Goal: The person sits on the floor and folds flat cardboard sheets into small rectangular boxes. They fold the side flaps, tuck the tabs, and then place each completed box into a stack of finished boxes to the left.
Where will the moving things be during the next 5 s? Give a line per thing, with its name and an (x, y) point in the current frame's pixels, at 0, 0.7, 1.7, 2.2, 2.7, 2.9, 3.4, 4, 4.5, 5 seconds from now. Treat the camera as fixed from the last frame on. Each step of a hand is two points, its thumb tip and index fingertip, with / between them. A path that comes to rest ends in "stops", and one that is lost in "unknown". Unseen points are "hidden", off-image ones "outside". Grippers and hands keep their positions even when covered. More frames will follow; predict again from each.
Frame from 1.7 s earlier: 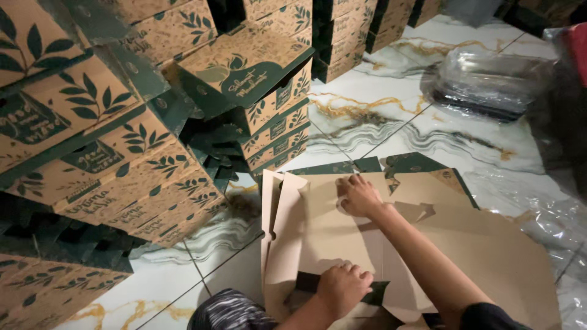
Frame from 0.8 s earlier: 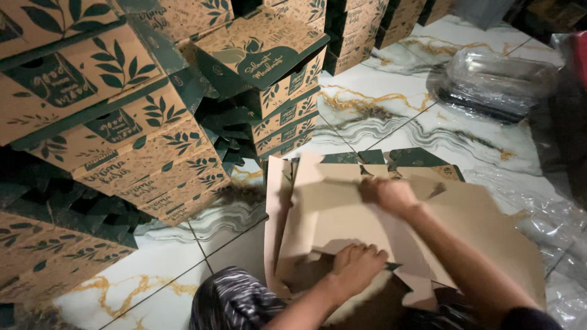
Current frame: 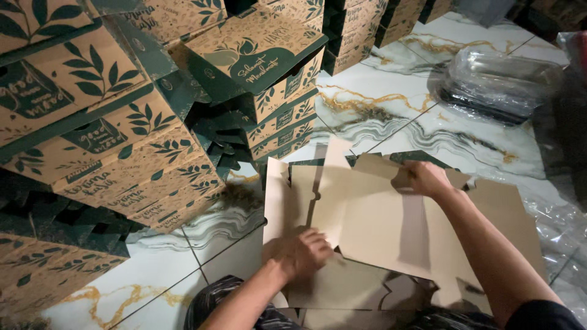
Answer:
leaf-printed cardboard box: (422, 229) (402, 227) (412, 233) (418, 241) (422, 241) (431, 247) (450, 251) (476, 189) (492, 258) (495, 262)
left hand: (327, 260)/(329, 253) (322, 242)/(316, 233) (333, 247)/(332, 237) (316, 221)/(320, 223) (323, 238)/(307, 230) (332, 240)/(313, 228) (352, 227)/(352, 219) (467, 317)/(434, 216) (540, 299)/(534, 290) (536, 289)/(530, 282)
right hand: (404, 175)/(399, 166) (327, 164)/(319, 148) (333, 165)/(334, 155) (332, 194)/(327, 183) (377, 258)/(393, 230) (379, 257)/(396, 229) (393, 232)/(405, 213) (552, 279)/(525, 270) outside (567, 214)/outside

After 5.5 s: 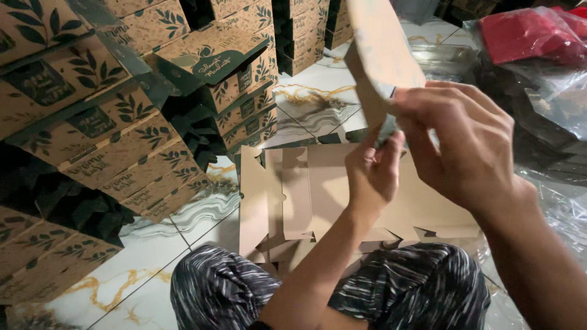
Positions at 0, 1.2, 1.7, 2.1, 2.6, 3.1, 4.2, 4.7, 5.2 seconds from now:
leaf-printed cardboard box: (385, 82) (344, 148) (310, 179) (300, 180) (304, 189) (289, 194) (284, 216) (302, 209) (300, 213)
left hand: (395, 139)/(396, 130) (366, 148)/(358, 127) (381, 212)/(380, 195) (342, 166)/(343, 164) (339, 171)/(340, 166) (337, 177)/(343, 173) (320, 175)/(334, 165) (335, 178)/(341, 176) (347, 182)/(347, 180)
right hand: (399, 110)/(407, 100) (382, 148)/(382, 134) (356, 208)/(364, 157) (351, 225)/(352, 175) (409, 195)/(403, 181) (376, 202)/(364, 185) (326, 180)/(315, 167) (357, 178)/(355, 163) (364, 180)/(364, 163)

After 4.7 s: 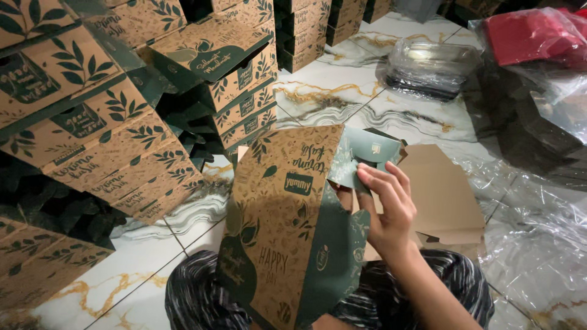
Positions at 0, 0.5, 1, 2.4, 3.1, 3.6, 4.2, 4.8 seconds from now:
leaf-printed cardboard box: (303, 215) (301, 219) (332, 215) (333, 206) (357, 170) (287, 164) (313, 145) (196, 32)
left hand: (336, 183)/(343, 179) (349, 187)/(349, 184) (331, 221)/(320, 213) (336, 171)/(343, 170) (322, 109)/(333, 105) (239, 167)/(234, 174) (263, 163)/(266, 152) (242, 163)/(250, 158)
right hand: (364, 188)/(362, 172) (368, 187)/(369, 169) (381, 180)/(376, 164) (360, 194)/(360, 184) (422, 198)/(419, 156) (306, 171)/(318, 146) (344, 171)/(344, 164) outside/(250, 5)

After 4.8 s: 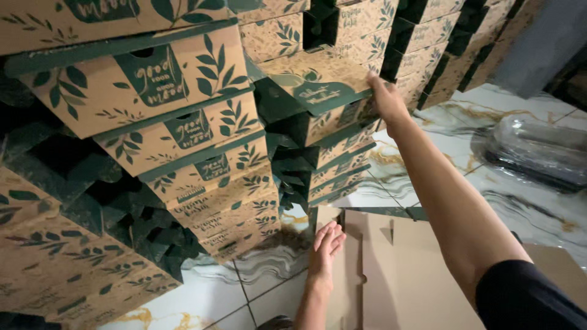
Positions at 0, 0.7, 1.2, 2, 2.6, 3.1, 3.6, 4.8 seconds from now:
leaf-printed cardboard box: (436, 275) (436, 275) (507, 323) outside outside (548, 308) (531, 297) (456, 288)
left hand: (329, 229)/(335, 222) (351, 251)/(349, 254) (392, 267)/(384, 263) (557, 321)/(503, 261) (514, 302)/(503, 288) (486, 276)/(493, 272) (478, 277)/(480, 260) (473, 281)/(479, 273)
right hand: (370, 67)/(376, 76) (442, 184)/(432, 178) (487, 309)/(516, 287) (557, 295)/(552, 257) (512, 276)/(510, 250) outside/(585, 321) (556, 316)/(559, 295) outside/(538, 300)

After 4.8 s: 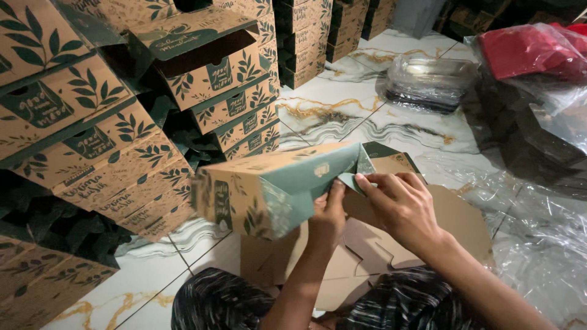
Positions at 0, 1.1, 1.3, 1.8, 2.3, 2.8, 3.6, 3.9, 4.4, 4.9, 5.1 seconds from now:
leaf-printed cardboard box: (307, 183) (310, 187) (314, 207) (304, 214) (311, 215) (316, 219) (321, 218) (308, 196) (310, 221) (320, 223) (315, 187)
left hand: (338, 182)/(344, 176) (343, 199)/(349, 195) (335, 231)/(331, 226) (337, 195)/(340, 194) (342, 189)/(341, 184) (344, 193)/(345, 187) (372, 195)/(368, 184) (341, 188)/(336, 178) (312, 235)/(311, 221) (319, 220)/(319, 207) (357, 186)/(350, 176)
right hand: (373, 202)/(359, 176) (416, 166)/(410, 151) (397, 188)/(387, 168) (372, 198)/(376, 178) (387, 219)/(382, 208) (382, 217)/(377, 205) (348, 188)/(341, 162) (375, 181)/(370, 166) (378, 190)/(376, 177) (363, 202)/(368, 174) (365, 193)/(360, 184)

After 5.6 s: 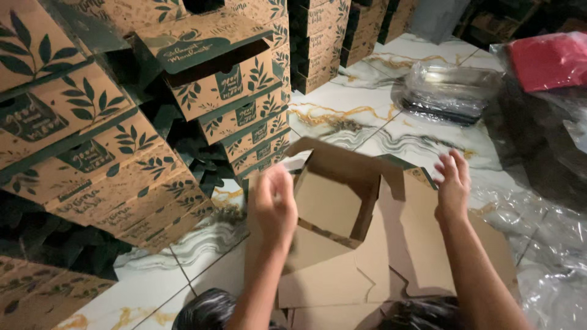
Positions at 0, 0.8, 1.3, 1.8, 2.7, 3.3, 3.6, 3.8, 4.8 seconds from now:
leaf-printed cardboard box: (335, 197) (378, 159) (212, 41) stops
flat die-cut cardboard sheet: (399, 243) (399, 243) (399, 243) (399, 243) (375, 238) (386, 174) (383, 189) (382, 237) (422, 144)
left hand: (285, 175)/(282, 169) (319, 173)/(313, 151) (254, 197)/(261, 189) (284, 223)/(274, 219) (270, 227)/(266, 222) (266, 208)/(268, 200) (270, 209)/(271, 209) (280, 243)/(276, 244) (280, 185)/(275, 162)
right hand: (442, 163)/(436, 155) (408, 201)/(423, 174) outside (321, 27)/(327, 32) (453, 218)/(466, 219) (519, 211)/(522, 206) (507, 198)/(506, 196) (486, 215)/(486, 221) (559, 204)/(566, 198)

